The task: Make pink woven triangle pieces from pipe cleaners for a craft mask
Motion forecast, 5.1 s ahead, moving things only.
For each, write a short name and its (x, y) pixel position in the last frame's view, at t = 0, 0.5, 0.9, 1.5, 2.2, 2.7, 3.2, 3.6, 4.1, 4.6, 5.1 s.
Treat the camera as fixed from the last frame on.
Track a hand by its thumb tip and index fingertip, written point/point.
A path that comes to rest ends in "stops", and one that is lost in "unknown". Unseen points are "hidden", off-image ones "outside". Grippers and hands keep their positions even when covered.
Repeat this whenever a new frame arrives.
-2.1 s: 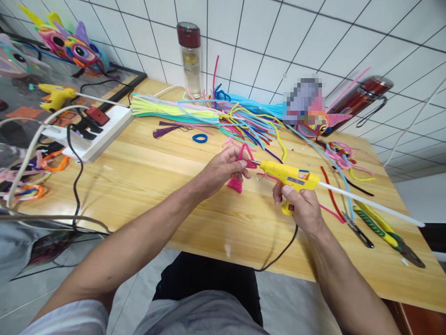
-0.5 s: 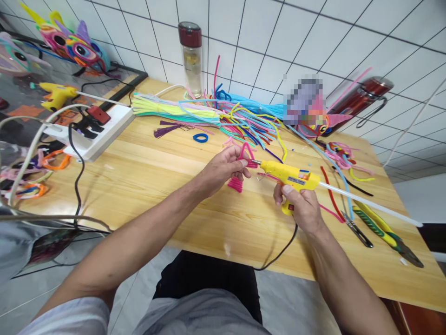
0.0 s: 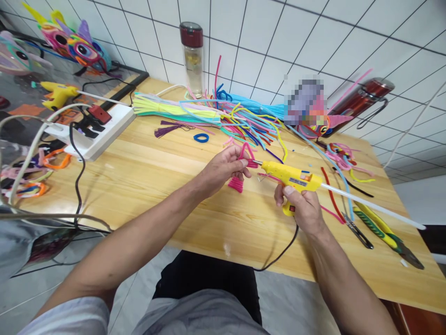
yellow hot glue gun: (291, 178) (291, 178) (290, 178) (292, 178) (282, 165) (177, 152) (149, 139) (157, 148) stops
partly woven pink triangle frame: (248, 157) (248, 158) (248, 158) (248, 157) (206, 106) (31, 6) (169, 80) (243, 139) (249, 155) (247, 170) (249, 172)
long pink pipe cleaner: (323, 207) (323, 207) (323, 207) (323, 207) (323, 207) (323, 207) (323, 207) (323, 207) (313, 199) (310, 212) (286, 195)
left hand: (253, 163)/(245, 161) (253, 164)/(246, 161) (252, 163)/(246, 161) (253, 164)/(245, 160) (213, 117)/(206, 112) (59, 22)/(34, 21) (181, 93)/(171, 88) (246, 144)/(241, 141) (251, 161)/(247, 158) (249, 174)/(245, 173) (251, 176)/(247, 174)
right hand: (281, 184)/(280, 198) (281, 184)/(279, 199) (281, 184)/(280, 199) (285, 185)/(280, 199) (275, 179)/(266, 169) (149, 155)/(155, 162) (144, 170)/(146, 169) (273, 177)/(270, 174) (266, 177)/(262, 180) (262, 174)/(260, 178) (258, 176)/(259, 176)

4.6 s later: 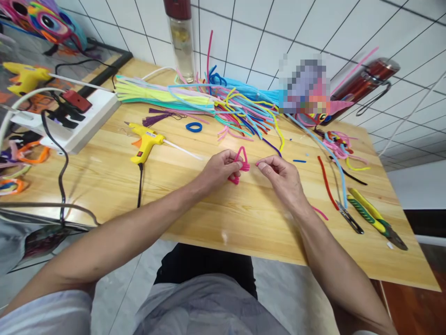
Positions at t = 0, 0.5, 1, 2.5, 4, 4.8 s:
partly woven pink triangle frame: (242, 160) (244, 163) (246, 164) (247, 166) stops
long pink pipe cleaner: (307, 203) (278, 185) (272, 182) (276, 183) stops
left hand: (244, 165)/(240, 163) (246, 167)/(242, 165) (245, 170)/(243, 169) stops

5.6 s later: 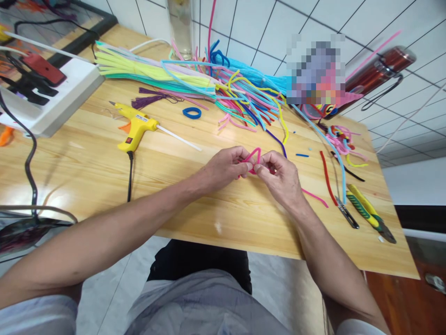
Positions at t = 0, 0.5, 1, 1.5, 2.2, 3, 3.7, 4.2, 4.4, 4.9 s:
right hand: (257, 166)/(259, 171) (254, 166)/(256, 167) (263, 162)/(268, 153) (265, 159)/(265, 165) (260, 165)/(263, 169) (256, 166)/(257, 167) (269, 159)/(270, 163) (261, 166)/(260, 169) (261, 168)/(261, 173) (261, 169)/(261, 174)

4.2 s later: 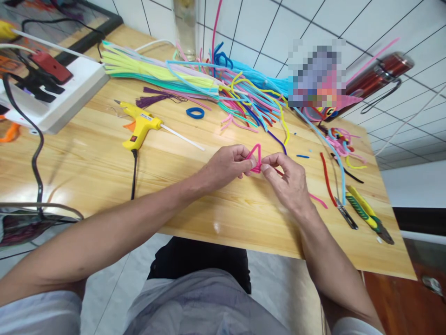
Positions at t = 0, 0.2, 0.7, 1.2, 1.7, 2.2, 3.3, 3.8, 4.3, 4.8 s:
long pink pipe cleaner: (293, 181) (292, 182) (294, 185) (294, 184) (294, 184) (293, 185) (293, 185) (294, 185) (294, 179) (299, 163)
left hand: (256, 163)/(251, 165) (259, 165)/(253, 165) (258, 162)/(255, 167) (256, 171)/(255, 167) (257, 167)/(253, 168) (255, 168)/(252, 169) (255, 169)/(252, 170) (255, 171)/(254, 172) (262, 173)/(258, 175) (265, 161)/(257, 163)
right hand: (263, 166)/(262, 169) (263, 168)/(263, 173) (263, 169)/(264, 174) (263, 169)/(263, 174) (262, 170)/(262, 175) (260, 169)/(261, 173) (264, 168)/(263, 172) (264, 168)/(265, 174) (261, 168)/(265, 173) (278, 155)/(282, 157)

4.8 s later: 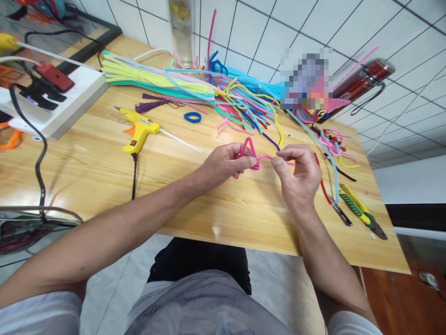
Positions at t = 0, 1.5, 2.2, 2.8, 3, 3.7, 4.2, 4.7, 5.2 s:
partly woven pink triangle frame: (249, 155) (258, 163) (247, 148) (249, 153) (249, 155) (250, 154) (250, 154) stops
long pink pipe cleaner: (291, 163) (278, 155) (264, 121) (258, 128) (256, 128) (230, 133) (231, 132) (231, 133) (232, 135)
left hand: (259, 162)/(252, 164) (269, 176)/(261, 173) (261, 154)/(253, 155) (262, 161)/(251, 162) (260, 161)/(251, 164) (261, 159)/(252, 161) (263, 161)/(250, 160) (264, 167)/(250, 159) (259, 169)/(249, 162)
right hand: (271, 155)/(275, 157) (270, 164)/(272, 144) (281, 154)/(278, 156) (263, 162)/(260, 161) (263, 163)/(260, 163) (261, 161)/(260, 158) (261, 161)/(257, 160) (258, 160)/(257, 163) (256, 162)/(256, 163)

